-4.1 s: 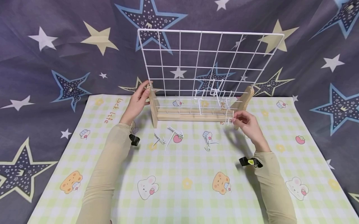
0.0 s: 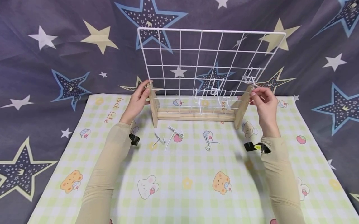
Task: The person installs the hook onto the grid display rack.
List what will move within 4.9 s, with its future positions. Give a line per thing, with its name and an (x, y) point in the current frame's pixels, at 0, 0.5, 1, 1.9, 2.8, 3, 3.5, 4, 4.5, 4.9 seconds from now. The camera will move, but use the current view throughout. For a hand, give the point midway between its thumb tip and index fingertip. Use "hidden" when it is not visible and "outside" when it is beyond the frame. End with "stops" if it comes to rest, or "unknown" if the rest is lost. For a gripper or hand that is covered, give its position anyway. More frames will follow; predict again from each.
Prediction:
white metal hook: (209, 142) (209, 142) (209, 142) (209, 142) (208, 141) (208, 141) (206, 138) (203, 135) (197, 132) (192, 129)
right hand: (247, 92) (236, 105) (221, 115) (204, 133) (204, 137) (205, 137) (204, 135) (200, 133) (194, 130) (190, 127)

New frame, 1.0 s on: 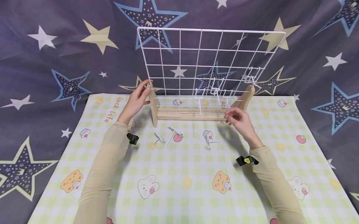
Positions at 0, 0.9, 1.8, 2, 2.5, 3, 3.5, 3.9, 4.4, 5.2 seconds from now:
white metal hook: (209, 142) (209, 142) (208, 141) (208, 140) (206, 138) (203, 135) (197, 131) (192, 128) (186, 122) (178, 117)
right hand: (221, 115) (204, 133) (204, 137) (205, 136) (204, 135) (200, 133) (194, 130) (190, 126) (185, 121) (176, 117)

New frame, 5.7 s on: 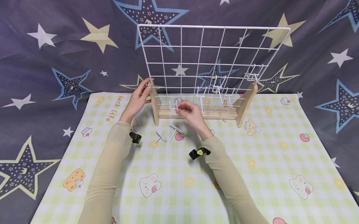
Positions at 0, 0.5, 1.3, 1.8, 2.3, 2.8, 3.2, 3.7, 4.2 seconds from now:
white metal hook: (173, 109) (172, 102) (174, 92) (174, 97) stops
left hand: (147, 83) (147, 83) (147, 83) (147, 83) (146, 83) (145, 84) (144, 93) (148, 108) (147, 115)
right hand: (173, 110) (172, 102) (172, 91) (173, 96) (173, 103) (179, 115) (190, 117) (207, 115) (231, 107)

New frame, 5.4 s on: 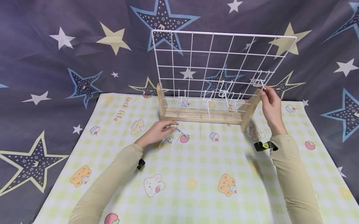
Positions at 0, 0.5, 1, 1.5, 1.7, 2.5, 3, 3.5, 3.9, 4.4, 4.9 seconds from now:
white metal hook: (181, 134) (181, 134) (182, 135) (182, 134) (182, 134) (185, 129) (187, 126) (191, 122) (192, 113) (193, 98) (194, 93)
left hand: (172, 126) (178, 129) (178, 133) (178, 129) (179, 128) (181, 124) (183, 121) (187, 118) (186, 109) (185, 95) (186, 90)

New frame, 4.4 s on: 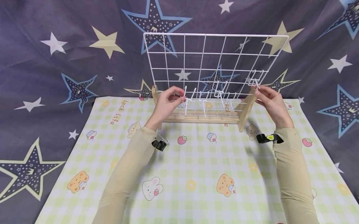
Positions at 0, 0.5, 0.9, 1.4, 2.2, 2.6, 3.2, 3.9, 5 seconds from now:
white metal hook: (188, 100) (189, 94) stops
left hand: (180, 97) (181, 91) (183, 89) (182, 91) (182, 92) (182, 93) (181, 94) (169, 97) (161, 124)

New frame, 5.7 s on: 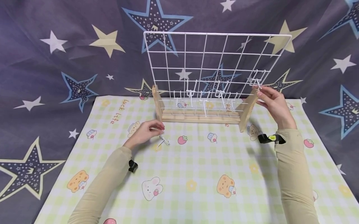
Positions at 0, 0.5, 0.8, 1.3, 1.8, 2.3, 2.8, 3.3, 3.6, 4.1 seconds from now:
white metal hook: (164, 141) (164, 140) (164, 139) (162, 138) (161, 136) (163, 130) (164, 126) (165, 121) (165, 116) (166, 110)
left hand: (160, 130) (161, 137) (161, 137) (158, 132) (157, 130) (159, 125) (160, 121) (160, 116) (159, 111) (159, 105)

